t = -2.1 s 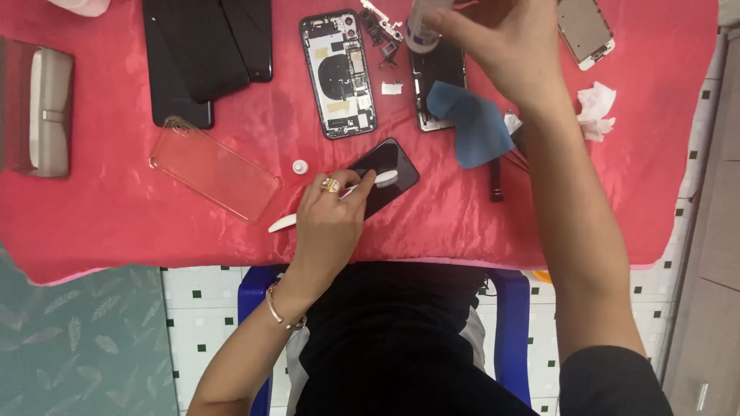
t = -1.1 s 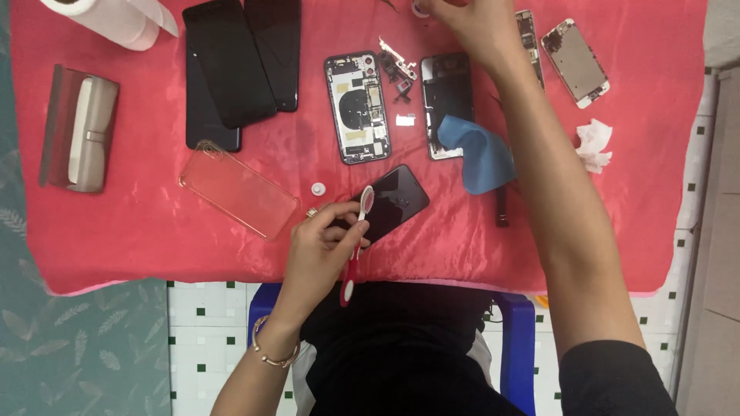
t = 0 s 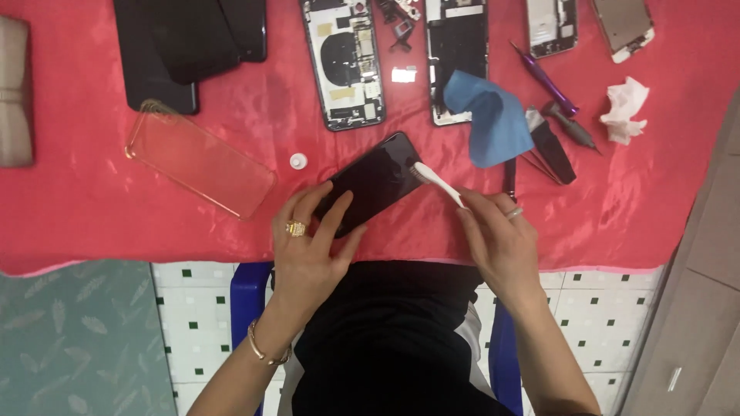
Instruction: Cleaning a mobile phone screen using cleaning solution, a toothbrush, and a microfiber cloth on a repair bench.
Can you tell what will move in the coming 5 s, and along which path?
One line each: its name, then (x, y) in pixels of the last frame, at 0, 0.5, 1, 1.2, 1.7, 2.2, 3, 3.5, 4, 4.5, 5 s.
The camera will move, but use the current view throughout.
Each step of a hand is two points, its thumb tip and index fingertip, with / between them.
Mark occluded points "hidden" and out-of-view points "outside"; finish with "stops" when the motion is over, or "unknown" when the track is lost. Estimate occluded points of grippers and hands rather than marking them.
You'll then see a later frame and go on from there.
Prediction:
black smartphone: (368, 185) (365, 184) (365, 187) (367, 186) (370, 184) (378, 183) (383, 179) (363, 184) stops
white and red toothbrush: (458, 200) (435, 205) (449, 207) (468, 202) (514, 176) (483, 171) (479, 184) (377, 199) (297, 224) (289, 218) (302, 220)
blue microfiber cloth: (491, 117) (491, 117) (491, 117) (491, 117) (491, 117) (491, 117) (491, 117) (491, 117) (420, 155) (351, 202) (366, 177)
left hand: (363, 221)/(349, 195) (352, 228)/(317, 190) (352, 237)/(327, 181) (355, 219)/(329, 182) (367, 225)/(333, 176) (394, 209)/(371, 162) (405, 196)/(395, 140) (353, 229)/(377, 230) (285, 245)/(308, 253) (282, 240)/(304, 250) (294, 245)/(311, 234)
right hand: (459, 211)/(458, 194) (443, 217)/(437, 201) (447, 217)/(444, 194) (466, 212)/(462, 191) (519, 183)/(502, 175) (469, 187)/(466, 171) (461, 199)/(461, 180) (415, 198)/(417, 179) (446, 175)/(439, 160) (355, 244)/(338, 220) (377, 217)/(360, 189)

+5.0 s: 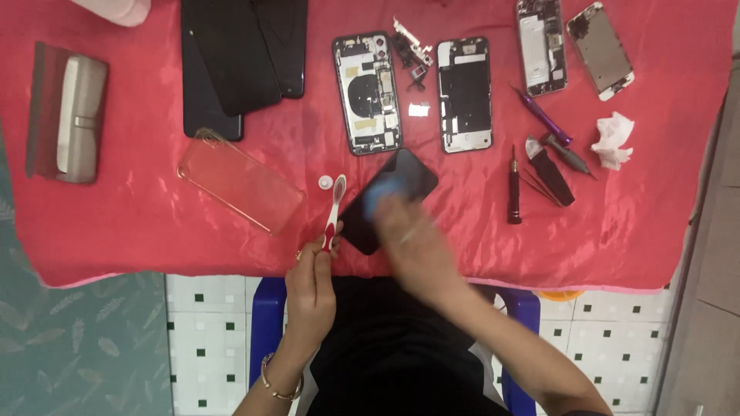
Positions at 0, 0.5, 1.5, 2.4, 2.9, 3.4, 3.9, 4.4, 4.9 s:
black smartphone: (385, 201) (385, 201) (385, 201) (385, 201) (398, 205) (406, 217) (402, 215) stops
white and red toothbrush: (330, 231) (333, 233) (306, 231) (455, 217) (472, 219) (474, 271) (476, 272) (468, 281) (459, 275)
blue microfiber cloth: (385, 196) (424, 156) (405, 196) (476, 198) stops
left hand: (322, 253)/(337, 244) (324, 254)/(338, 240) (301, 251)/(323, 256) (420, 253)/(420, 248) (405, 241)/(373, 192) (402, 225)/(402, 188) (393, 229)/(387, 196) (385, 224)/(385, 196) (383, 222)/(383, 194)
right hand: (395, 232)/(380, 206) (438, 197)/(417, 164) (423, 227)/(408, 201) (442, 229)/(429, 239) (470, 230)/(456, 226) (476, 275)/(475, 259) (486, 273)/(485, 254) (480, 281)/(479, 263) (473, 283)/(471, 256)

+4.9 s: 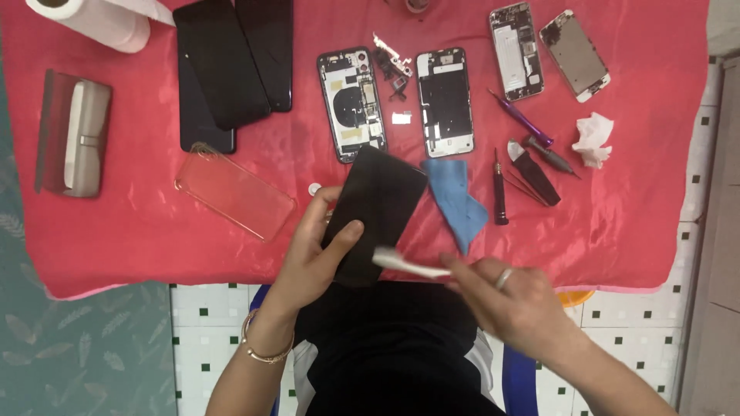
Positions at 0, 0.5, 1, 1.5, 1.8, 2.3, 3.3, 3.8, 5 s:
black smartphone: (375, 215) (374, 215) (372, 224) (371, 234) (372, 238) (374, 238) (370, 165) (375, 168) (380, 185)
white and red toothbrush: (439, 273) (443, 262) (457, 251) (474, 242) (482, 240) (468, 261) (475, 279) (475, 273) (467, 273)
left hand: (359, 222)/(361, 196) (358, 223)/(360, 197) (357, 225)/(363, 197) (362, 230)/(367, 212) (363, 235)/(370, 216) (364, 235)/(366, 214) (365, 187)/(384, 137) (357, 164)/(415, 156) (375, 188)/(409, 161)
right hand: (454, 280)/(449, 253) (460, 275)/(455, 243) (474, 263)/(462, 246) (487, 255)/(485, 227) (494, 252)/(493, 225) (481, 272)/(477, 241) (478, 289)/(471, 279) (482, 287)/(480, 250) (470, 279)/(481, 256)

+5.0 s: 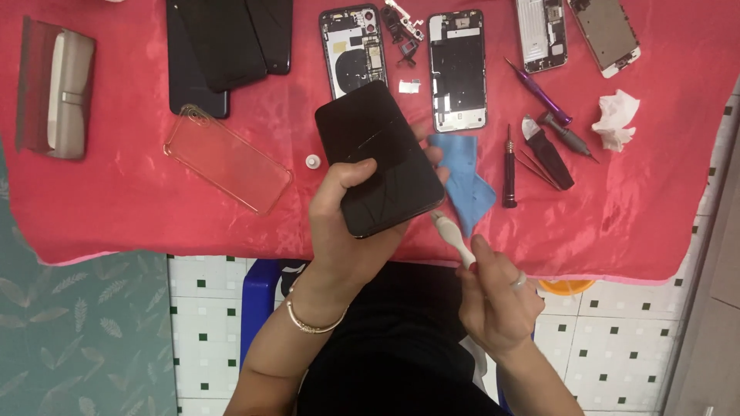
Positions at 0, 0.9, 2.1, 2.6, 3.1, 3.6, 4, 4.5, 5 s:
black smartphone: (379, 159) (377, 161) (383, 168) (385, 179) (385, 183) (387, 184) (387, 187) stops
white and red toothbrush: (468, 259) (467, 256) (490, 249) (495, 244) (500, 237) (491, 251) (497, 256) stops
left hand: (372, 161)/(412, 133) (371, 166)/(415, 134) (370, 157)/(419, 142) (373, 170)/(420, 154) (374, 177)/(433, 169) (374, 173)/(432, 169) (372, 178)/(429, 170) (376, 179)/(437, 178) (377, 183)/(437, 178)
right hand: (470, 265)/(484, 242) (466, 259)/(482, 239) (493, 251)/(490, 229) (540, 202)/(510, 214) (539, 190)/(508, 200) (511, 205)/(497, 214) (540, 210)/(507, 224) (560, 215)/(513, 221) (559, 210)/(512, 223)

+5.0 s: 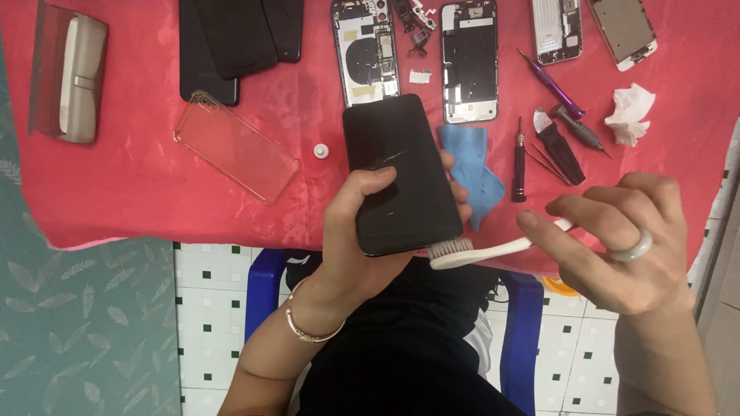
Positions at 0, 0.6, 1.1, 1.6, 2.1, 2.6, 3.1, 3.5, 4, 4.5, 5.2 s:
black smartphone: (402, 176) (401, 173) (396, 172) (393, 172) (390, 171) (386, 167) (381, 170) (391, 166) (386, 178) stops
white and red toothbrush: (516, 246) (507, 242) (504, 238) (510, 235) (503, 243) (505, 234) (494, 239) (506, 238) (493, 254) (520, 253) (540, 249)
left hand: (390, 168)/(451, 165) (391, 164)/(450, 161) (385, 164)/(444, 158) (385, 162)/(434, 154) (382, 163)/(434, 151) (376, 158)/(438, 152) (371, 160)/(429, 151) (380, 157)/(441, 152) (378, 173)/(438, 163) (374, 176)/(430, 158) (372, 174)/(425, 153)
right hand: (575, 200)/(526, 213) (526, 204)/(513, 209) (540, 197)/(514, 205) (541, 203)/(520, 203) (552, 211)/(515, 210) (558, 192)/(517, 200) (526, 216)/(504, 206) (545, 195)/(516, 206) (524, 212)/(502, 220) (579, 214)/(531, 224) (593, 205)/(550, 219)

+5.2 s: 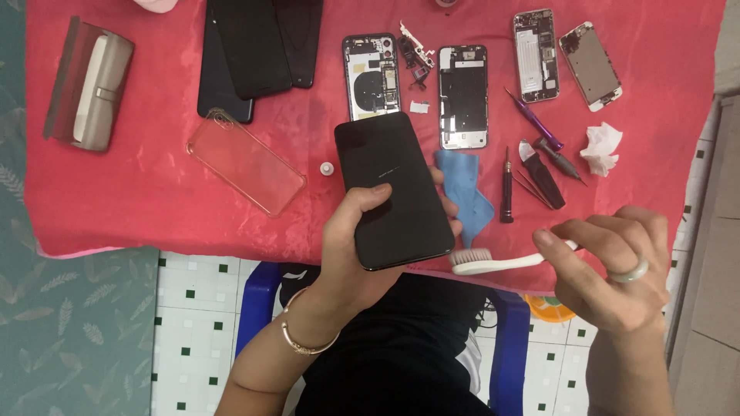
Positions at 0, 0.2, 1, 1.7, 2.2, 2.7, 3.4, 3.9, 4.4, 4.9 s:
black smartphone: (394, 191) (399, 192) (401, 195) (401, 196) (400, 196) (406, 185) (407, 167) (408, 167) (411, 164) (411, 171)
white and red toothbrush: (531, 260) (525, 263) (528, 262) (528, 260) (527, 259) (518, 251) (524, 234) (517, 236) (495, 249) (497, 248)
left hand: (388, 186)/(432, 171) (394, 187)/(442, 178) (393, 187)/(442, 178) (394, 190)/(443, 181) (395, 187)/(438, 172) (398, 175)/(448, 170) (401, 157)/(453, 155) (403, 155)/(452, 154) (402, 148)/(449, 143) (400, 155)/(446, 146)
right hand: (575, 221)/(539, 233) (559, 221)/(534, 236) (563, 228)/(536, 239) (560, 234)/(534, 238) (546, 233)/(533, 236) (548, 228)/(523, 229) (555, 205)/(529, 211) (543, 210)/(519, 215) (516, 226)/(499, 228) (522, 227)/(500, 227)

